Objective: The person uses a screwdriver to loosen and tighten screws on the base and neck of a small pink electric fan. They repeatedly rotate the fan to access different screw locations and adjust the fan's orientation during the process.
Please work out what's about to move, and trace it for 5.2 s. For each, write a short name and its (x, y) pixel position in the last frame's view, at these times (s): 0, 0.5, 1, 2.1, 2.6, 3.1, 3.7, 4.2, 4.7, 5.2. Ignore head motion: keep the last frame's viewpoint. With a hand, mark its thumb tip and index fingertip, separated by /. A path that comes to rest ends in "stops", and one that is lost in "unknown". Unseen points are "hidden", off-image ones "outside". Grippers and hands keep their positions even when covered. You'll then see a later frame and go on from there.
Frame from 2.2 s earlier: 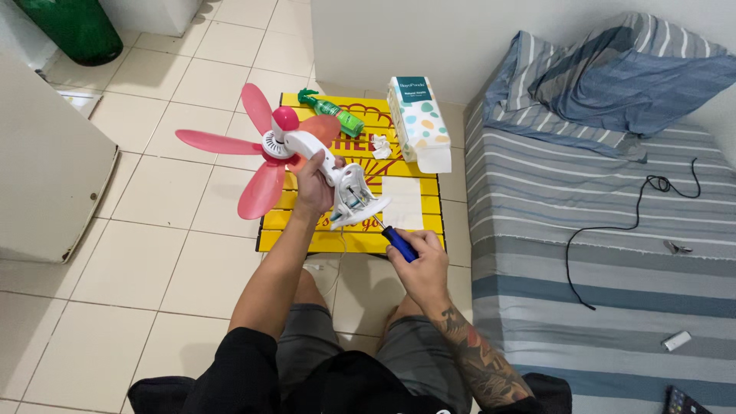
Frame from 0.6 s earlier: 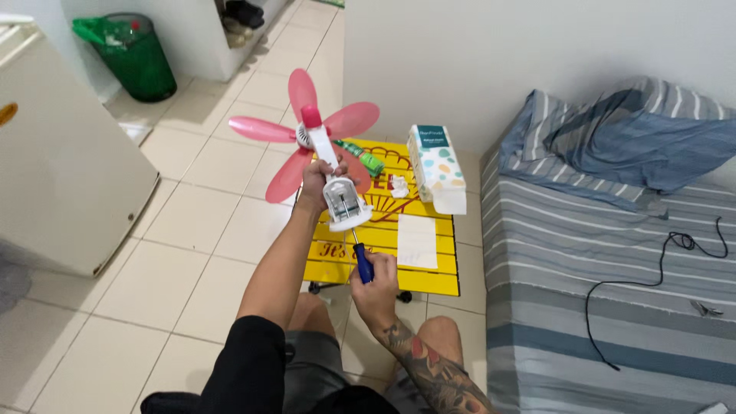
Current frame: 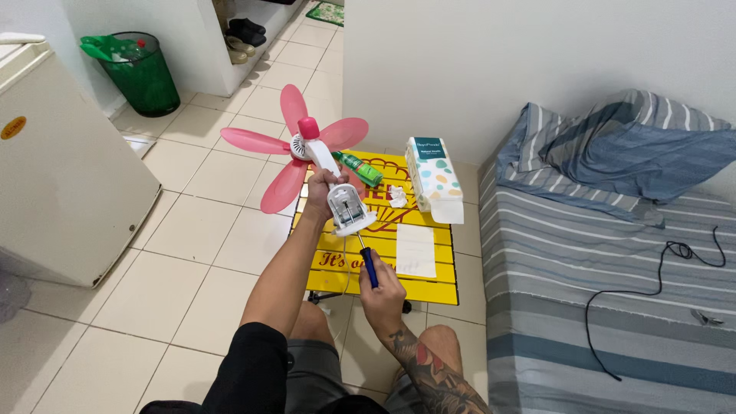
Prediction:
pink and white clip fan: (319, 153) (321, 155) (325, 162) (299, 175) (310, 175) stops
blue-handled screwdriver: (367, 255) (370, 258) (375, 263) (410, 242) (407, 253) (402, 258) stops
left hand: (334, 178)/(338, 168) (331, 180)/(341, 170) (341, 190)/(346, 181) (356, 186)/(352, 185) (347, 189)/(349, 188) (344, 191)/(347, 188) (343, 197)/(350, 193) stops
right hand: (363, 268)/(373, 251) (367, 270)/(376, 253) (373, 276)/(380, 258) (420, 249)/(416, 239) (412, 261)/(414, 250) (402, 279)/(410, 265) (410, 268)/(409, 264) (406, 272)/(414, 263) (410, 266)/(407, 262) (405, 277)/(408, 270)

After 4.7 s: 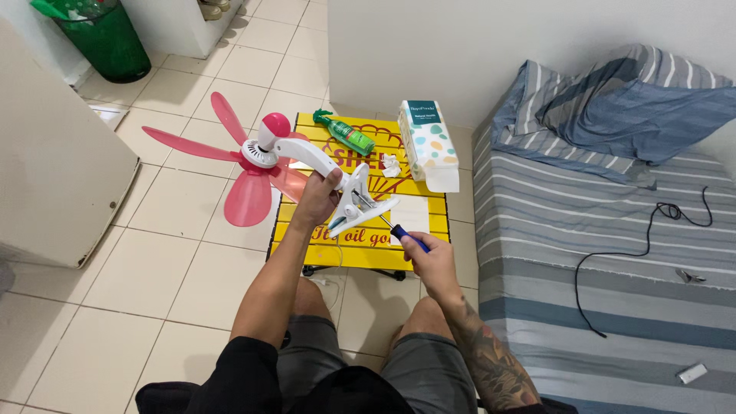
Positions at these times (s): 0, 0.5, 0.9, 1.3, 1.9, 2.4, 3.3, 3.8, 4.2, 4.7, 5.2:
pink and white clip fan: (294, 149) (294, 152) (293, 150) (295, 150) (296, 149) (300, 149) (326, 122) (374, 125) (374, 119) (370, 122) (350, 116)
blue-handled screwdriver: (399, 232) (397, 236) (398, 238) (395, 241) (395, 243) (392, 247) (393, 235) (381, 233) (376, 226) (377, 223) (384, 225)
left hand: (334, 171)/(342, 167) (335, 173)/(341, 169) (338, 173)/(342, 170) (338, 174)/(342, 170) (339, 173)/(345, 171) (344, 177)/(347, 175) (354, 159)/(356, 164) (366, 151)/(366, 125) (376, 146)/(378, 123) (382, 146)/(373, 117) (377, 154)/(372, 151)
right hand: (405, 240)/(402, 236) (400, 252)/(403, 244) (403, 247)/(407, 240) (404, 253)/(398, 247) (397, 253)/(401, 245) (403, 254)/(392, 261) (399, 233)/(387, 237) (389, 228)/(377, 237) (384, 224)/(370, 228) (384, 222)/(371, 223) (391, 224)/(377, 224)

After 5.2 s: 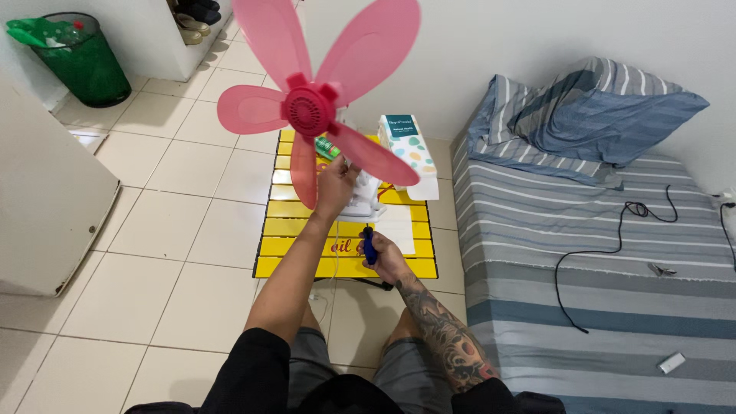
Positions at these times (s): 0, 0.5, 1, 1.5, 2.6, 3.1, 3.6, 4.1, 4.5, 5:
pink and white clip fan: (330, 132) (296, 141) (297, 175) (295, 162) (294, 159) (296, 160) (289, 159) (309, 152) (324, 152) (325, 155)
blue-handled screwdriver: (368, 236) (377, 233) (366, 235) (365, 244) (369, 245) (369, 250) (368, 254) (383, 231) stops
left hand: (358, 167)/(353, 165) (339, 164)/(337, 159) (317, 176)/(327, 180) (323, 179)/(324, 176) (325, 177)/(323, 176) (329, 180)/(326, 178) (322, 177)/(318, 175) (345, 184)/(344, 179) (342, 182)/(345, 163) (352, 191)/(350, 177)
right hand: (375, 235)/(361, 236) (376, 242)/(376, 231) (368, 252)/(372, 229) (364, 251)/(368, 236) (371, 252)/(375, 240) (373, 255)/(367, 251) (374, 265)/(370, 256) (381, 222)/(375, 235) (379, 236)/(367, 232) (375, 239)/(363, 236)

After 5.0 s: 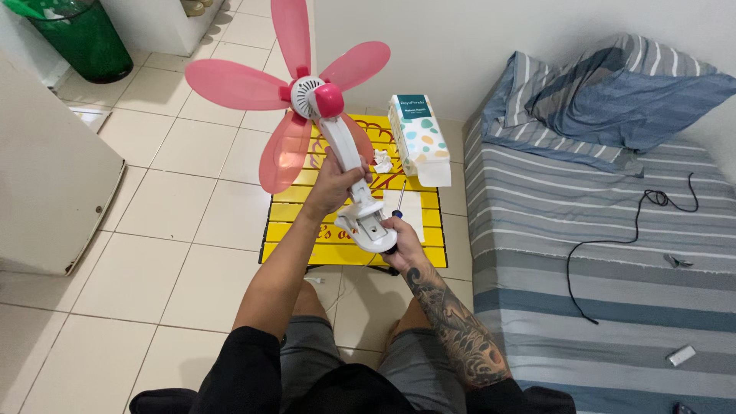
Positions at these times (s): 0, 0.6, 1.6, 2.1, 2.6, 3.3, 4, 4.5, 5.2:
pink and white clip fan: (333, 132) (337, 137) (335, 142) (331, 142) (336, 141) (315, 138) (309, 159) stops
blue-handled screwdriver: (397, 215) (392, 220) (398, 216) (398, 216) (396, 216) (397, 206) (409, 205) (421, 223) (411, 227)
left hand: (362, 171)/(359, 157) (360, 162)/(362, 163) (352, 152)/(354, 155) (355, 169)/(350, 158) (365, 171)/(365, 165) (368, 177)/(364, 166) (340, 152)/(354, 160) (324, 153)/(339, 154) (319, 155)/(332, 155)
right hand: (384, 221)/(371, 218) (380, 226)/(374, 225) (387, 229)/(382, 218) (386, 230)/(378, 217) (385, 227)/(374, 216) (407, 197)/(385, 212) (409, 231)/(415, 205) (432, 238)/(435, 221) (421, 243)/(423, 224)

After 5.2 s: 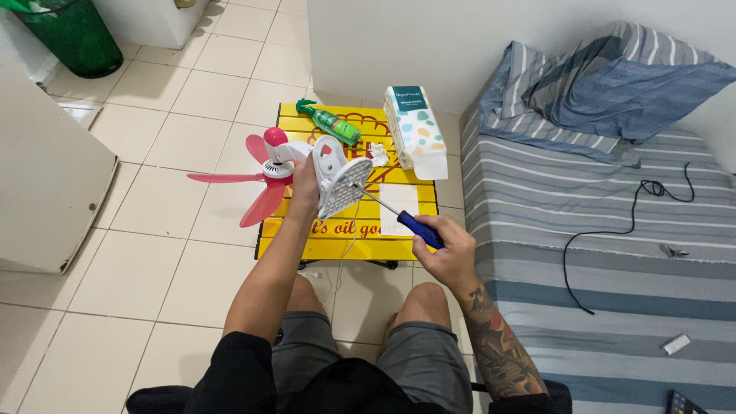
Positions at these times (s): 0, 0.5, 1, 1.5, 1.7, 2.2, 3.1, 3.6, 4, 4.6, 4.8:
pink and white clip fan: (299, 154) (295, 148) (296, 140) (297, 142) (298, 140) (295, 134) (296, 140) (300, 146) (321, 143) (310, 151) (299, 153)
blue-handled screwdriver: (407, 220) (408, 224) (387, 222) (386, 224) (386, 225) (384, 226) (388, 224) (431, 215) (429, 199) (442, 193) (426, 204)
left hand: (313, 149)/(327, 149) (314, 148)/(328, 149) (329, 154)/(332, 151) (328, 157)/(338, 156) (330, 155)/(336, 155) (332, 157)/(335, 155) (331, 155)/(334, 152) (315, 143)/(329, 143) (340, 155)/(359, 169) (325, 145)/(342, 144) (325, 144)/(340, 143)
right hand: (417, 236)/(419, 217) (418, 240)/(420, 223) (393, 241)/(400, 222) (394, 242)/(399, 225) (394, 242)/(399, 225) (392, 240)/(395, 226) (399, 238)/(395, 228) (441, 228)/(442, 210) (451, 213)/(473, 189) (462, 219)/(493, 202) (441, 222)/(467, 206)

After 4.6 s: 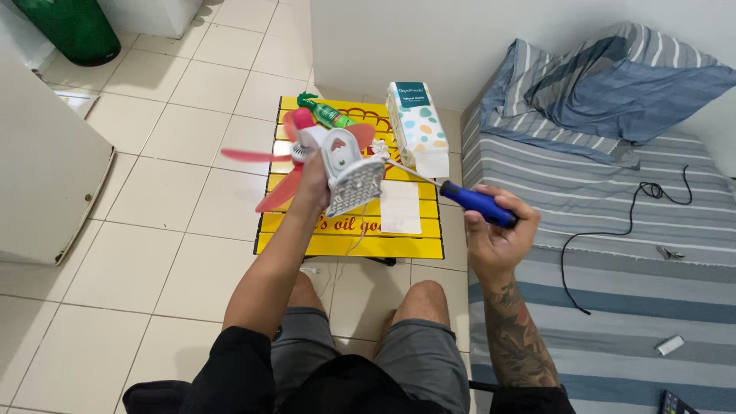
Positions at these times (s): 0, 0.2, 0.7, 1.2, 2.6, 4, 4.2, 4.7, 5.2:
pink and white clip fan: (315, 145) (303, 146) (294, 156) (294, 151) (300, 143) (309, 136) (305, 132) (304, 130) (308, 137)
blue-handled screwdriver: (450, 190) (432, 201) (408, 213) (400, 214) (409, 220) (404, 216) (403, 215) (403, 219) (413, 212)
left hand: (330, 139)/(347, 138) (330, 137)/(345, 138) (318, 142)/(333, 141) (319, 141)/(332, 139) (325, 141)/(338, 140) (329, 140)/(355, 155) (323, 138)/(338, 140) (319, 139)/(339, 141) (326, 142)/(355, 155)
right hand: (469, 217)/(500, 201) (447, 220)/(473, 204) (420, 234)/(447, 225) (410, 234)/(435, 226) (421, 230)/(428, 218) (413, 231)/(421, 221) (420, 225)/(413, 220) (420, 227)/(412, 224) (418, 232)/(426, 217)

